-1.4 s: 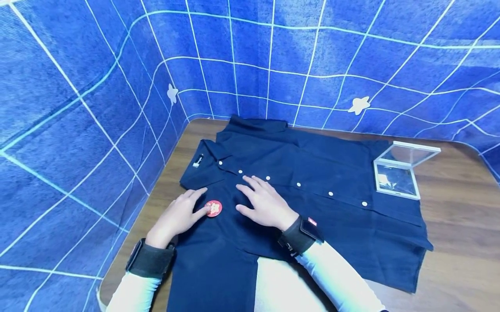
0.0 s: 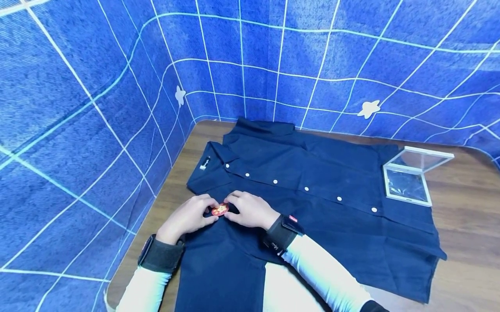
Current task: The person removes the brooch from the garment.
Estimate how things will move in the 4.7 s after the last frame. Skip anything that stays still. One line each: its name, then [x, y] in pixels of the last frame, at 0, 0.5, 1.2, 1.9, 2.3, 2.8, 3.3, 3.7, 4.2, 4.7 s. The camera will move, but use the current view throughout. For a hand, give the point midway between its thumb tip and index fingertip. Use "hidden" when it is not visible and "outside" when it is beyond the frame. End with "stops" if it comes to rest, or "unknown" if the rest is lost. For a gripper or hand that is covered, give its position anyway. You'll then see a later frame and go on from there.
left hand: [212, 214] [217, 211] [217, 210] [215, 206] [215, 204] [216, 202] stops

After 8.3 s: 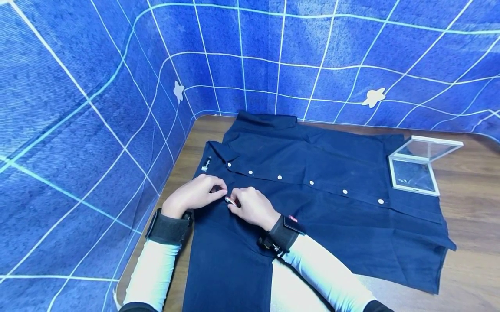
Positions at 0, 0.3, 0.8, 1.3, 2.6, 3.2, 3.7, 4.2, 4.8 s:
round red brooch: [231, 202] [232, 201] [233, 201] [243, 200] [305, 189] [322, 182] [322, 182] [321, 180] [317, 180]
left hand: [221, 193] [221, 192] [221, 192] [223, 194] [251, 181] [293, 173] [304, 172] [305, 178] [305, 179]
right hand: [225, 205] [227, 205] [230, 204] [241, 202] [301, 190] [318, 182] stops

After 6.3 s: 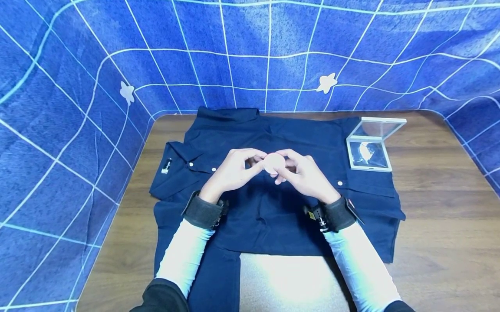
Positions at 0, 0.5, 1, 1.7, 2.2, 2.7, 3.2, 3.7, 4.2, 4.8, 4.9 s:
left hand: [262, 162] [263, 163] [252, 155] stops

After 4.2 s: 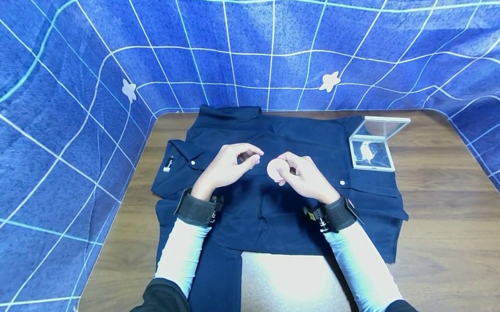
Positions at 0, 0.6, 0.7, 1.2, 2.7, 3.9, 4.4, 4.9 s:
round red brooch: [278, 170] [277, 170] [277, 170] [276, 166] [276, 166] [263, 155] [260, 152] [264, 152]
left hand: [255, 157] [255, 157] [255, 157] [257, 158] [264, 164] [251, 157] [249, 152] [252, 151]

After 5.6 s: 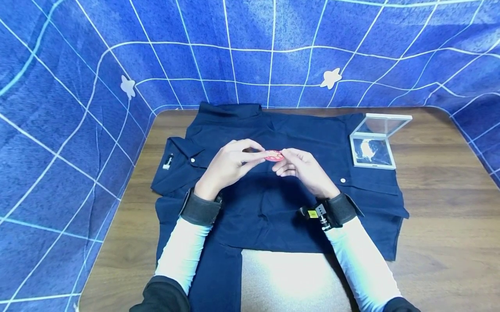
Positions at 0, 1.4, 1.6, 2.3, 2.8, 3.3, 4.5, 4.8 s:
round red brooch: [273, 156] [277, 157] [277, 157] [289, 155] [336, 153] [376, 142] [375, 149] [375, 150]
left hand: [260, 159] [259, 161] [258, 161] [262, 160] [306, 162] [343, 172] [357, 187] [356, 188]
right hand: [273, 154] [277, 155] [277, 155] [290, 152] [335, 150] [376, 141] [377, 150] [377, 151]

